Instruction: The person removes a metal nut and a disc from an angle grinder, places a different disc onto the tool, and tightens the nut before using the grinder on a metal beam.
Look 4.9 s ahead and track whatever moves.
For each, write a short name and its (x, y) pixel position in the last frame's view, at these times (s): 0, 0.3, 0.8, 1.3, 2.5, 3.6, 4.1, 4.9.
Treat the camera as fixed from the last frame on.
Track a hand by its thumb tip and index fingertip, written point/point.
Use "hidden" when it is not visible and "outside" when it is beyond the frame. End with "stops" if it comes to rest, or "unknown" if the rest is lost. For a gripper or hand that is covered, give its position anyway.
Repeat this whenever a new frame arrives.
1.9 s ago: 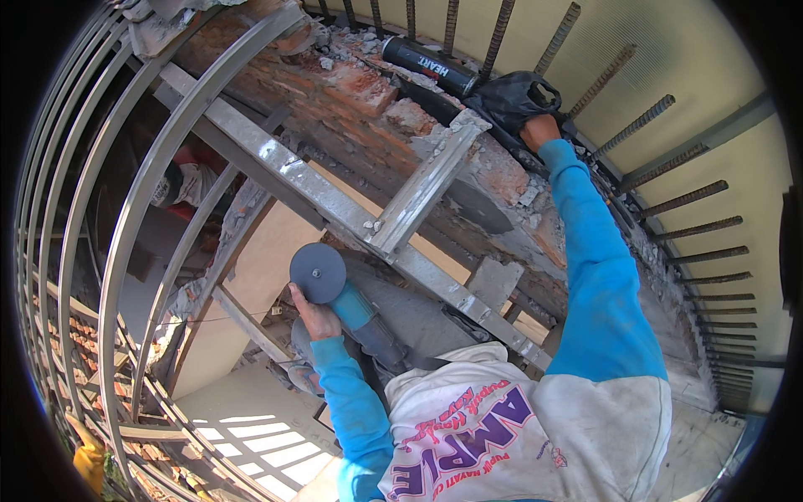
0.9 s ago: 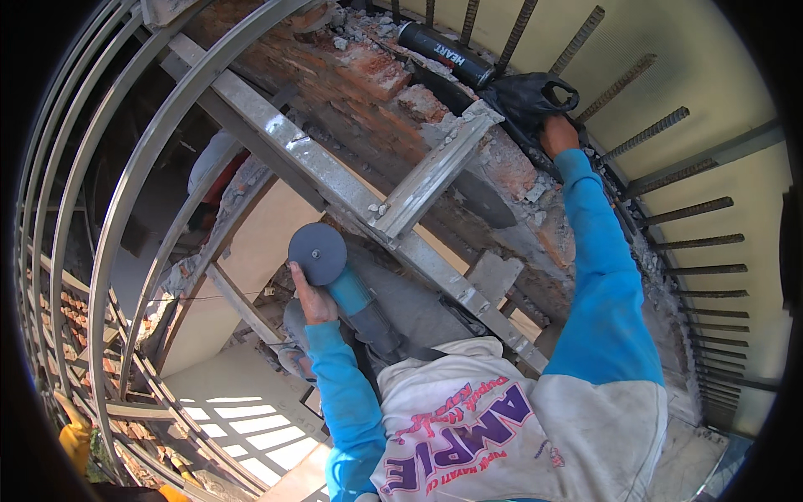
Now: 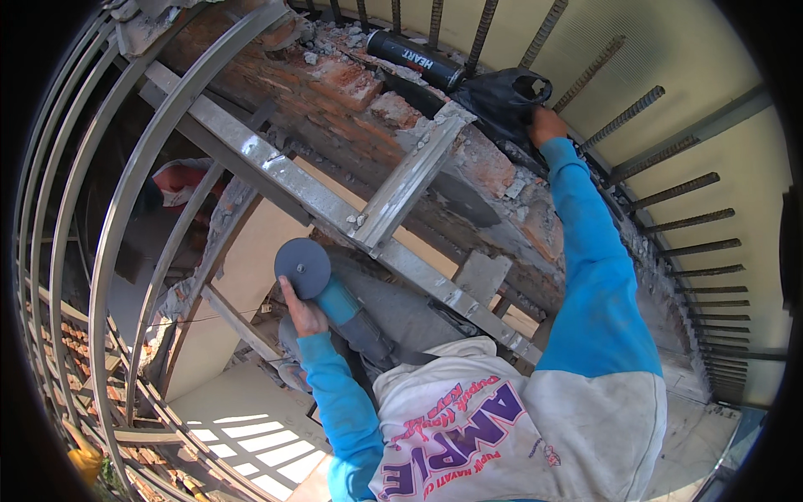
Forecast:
black plastic bag: (502, 98) (504, 97) (502, 98) (503, 95) (504, 94) (516, 102) (510, 99) (494, 113)
right hand: (535, 124)/(532, 110) (530, 123)/(530, 113) (514, 121)/(514, 118) (511, 119)/(514, 107) (494, 97)/(500, 83) (531, 115)/(540, 106) (531, 106)/(536, 96) (331, 271)/(320, 245)

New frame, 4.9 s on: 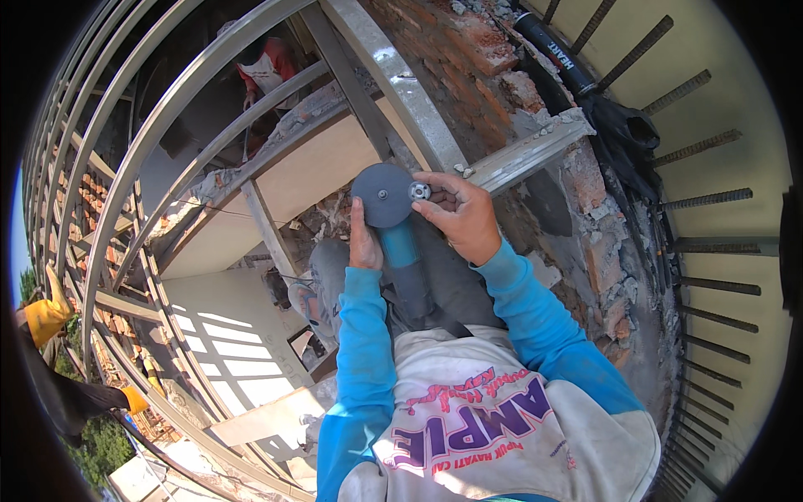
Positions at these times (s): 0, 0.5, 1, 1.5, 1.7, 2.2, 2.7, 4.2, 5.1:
round metal flange nut: (419, 191) (385, 196) (382, 193) (383, 192) (383, 192) (398, 174) (398, 186) (382, 192) (383, 192)
left hand: (353, 198)/(374, 186) (356, 198)/(377, 185) (362, 197)/(380, 188) (362, 197)/(381, 188) (361, 197)/(382, 187) (357, 197)/(380, 187) (356, 197)/(379, 184) (362, 197)/(381, 188) (375, 192)/(382, 185)
right hand: (418, 208)/(417, 179) (388, 211)/(387, 185) (388, 204)/(389, 182) (388, 204)/(391, 182) (388, 204)/(392, 183) (416, 169)/(400, 175) (398, 202)/(403, 177) (385, 205)/(388, 177) (390, 203)/(390, 180)

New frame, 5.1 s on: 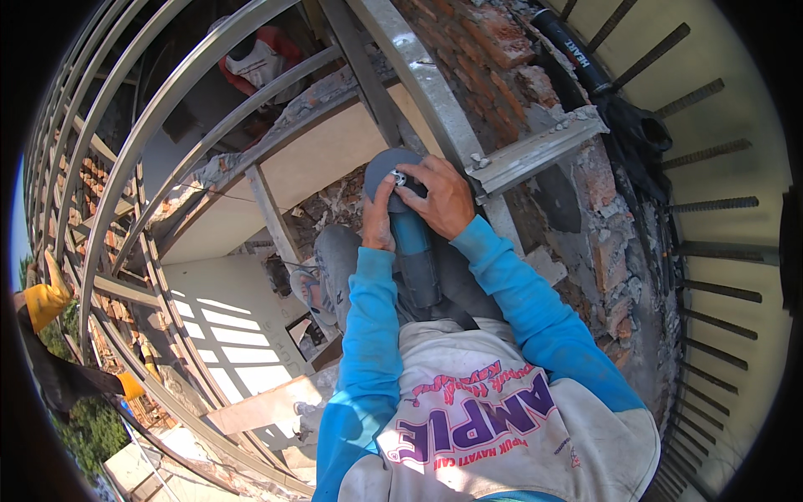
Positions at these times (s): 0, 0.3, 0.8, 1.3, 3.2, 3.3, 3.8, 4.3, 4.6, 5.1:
left hand: (388, 179)/(394, 172) (386, 180)/(393, 172) (386, 179)/(392, 171) (381, 177)/(394, 171) (378, 178)/(395, 173) (378, 178)/(395, 173) (372, 180)/(395, 172) (365, 181)/(388, 169) (369, 180)/(390, 171) (352, 185)/(382, 172)

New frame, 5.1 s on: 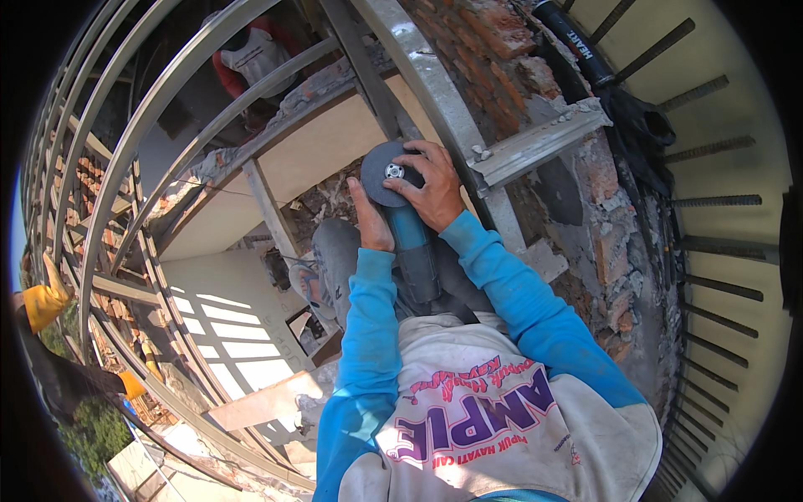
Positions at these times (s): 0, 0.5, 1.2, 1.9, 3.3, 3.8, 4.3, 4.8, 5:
left hand: (349, 179)/(380, 164) (396, 209)/(388, 182) (399, 211)/(385, 185) stops

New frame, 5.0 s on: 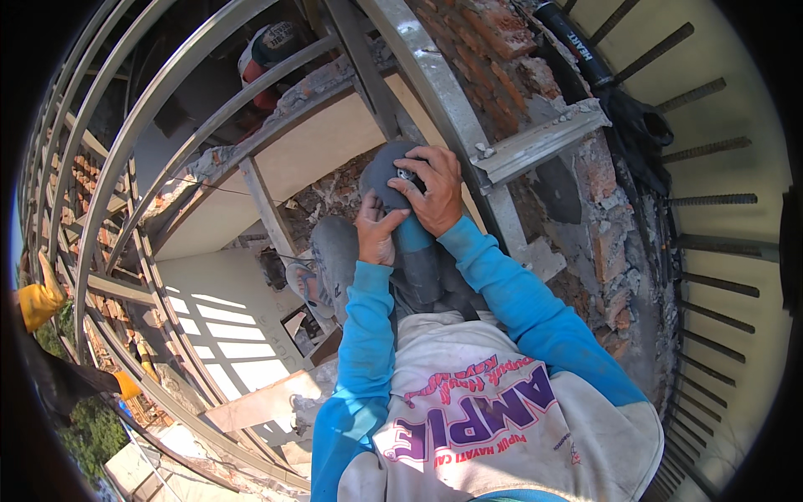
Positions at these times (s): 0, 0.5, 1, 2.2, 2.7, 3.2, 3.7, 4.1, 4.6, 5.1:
gray grinder disc: (389, 169) (390, 169) (389, 170) (401, 174) (399, 177) (393, 178) (397, 177) (397, 176) (398, 177) (388, 186)
right hand: (396, 184)/(401, 164) (401, 184)/(406, 161) (402, 188)/(408, 164) (406, 185)/(430, 174) (414, 189)/(421, 166) (403, 191)/(417, 166) (405, 183)/(425, 167) (399, 184)/(419, 173) (404, 163)/(420, 157) (399, 234)/(361, 184)

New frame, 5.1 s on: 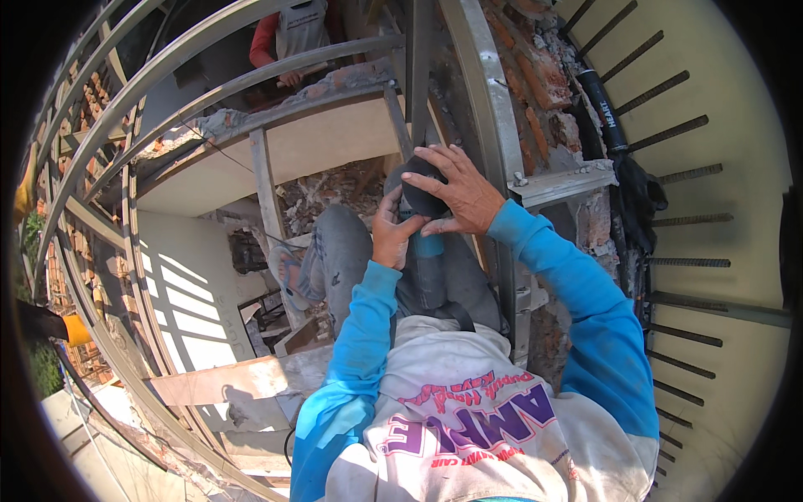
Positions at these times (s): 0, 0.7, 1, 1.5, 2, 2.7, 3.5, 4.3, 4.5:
teal angle grinder: (428, 247) (424, 256) (425, 253) (418, 258) (394, 265) (406, 247) stops
gray grinder disc: (424, 188) (421, 183) (417, 186) (416, 182) (377, 178) (399, 176) stops
left hand: (425, 217)/(407, 186) (429, 221)/(405, 189) (425, 221)/(401, 190) (421, 222)/(400, 193) (398, 218)/(379, 194) (420, 213)/(390, 179) stops
right hand: (426, 234)/(407, 177) (404, 194)/(415, 158) (401, 202)/(408, 159) (399, 190)/(418, 159) (361, 209)/(372, 161) (627, 244)/(624, 238) (634, 259)/(637, 259) (628, 197)/(631, 198) (625, 204)/(629, 196)

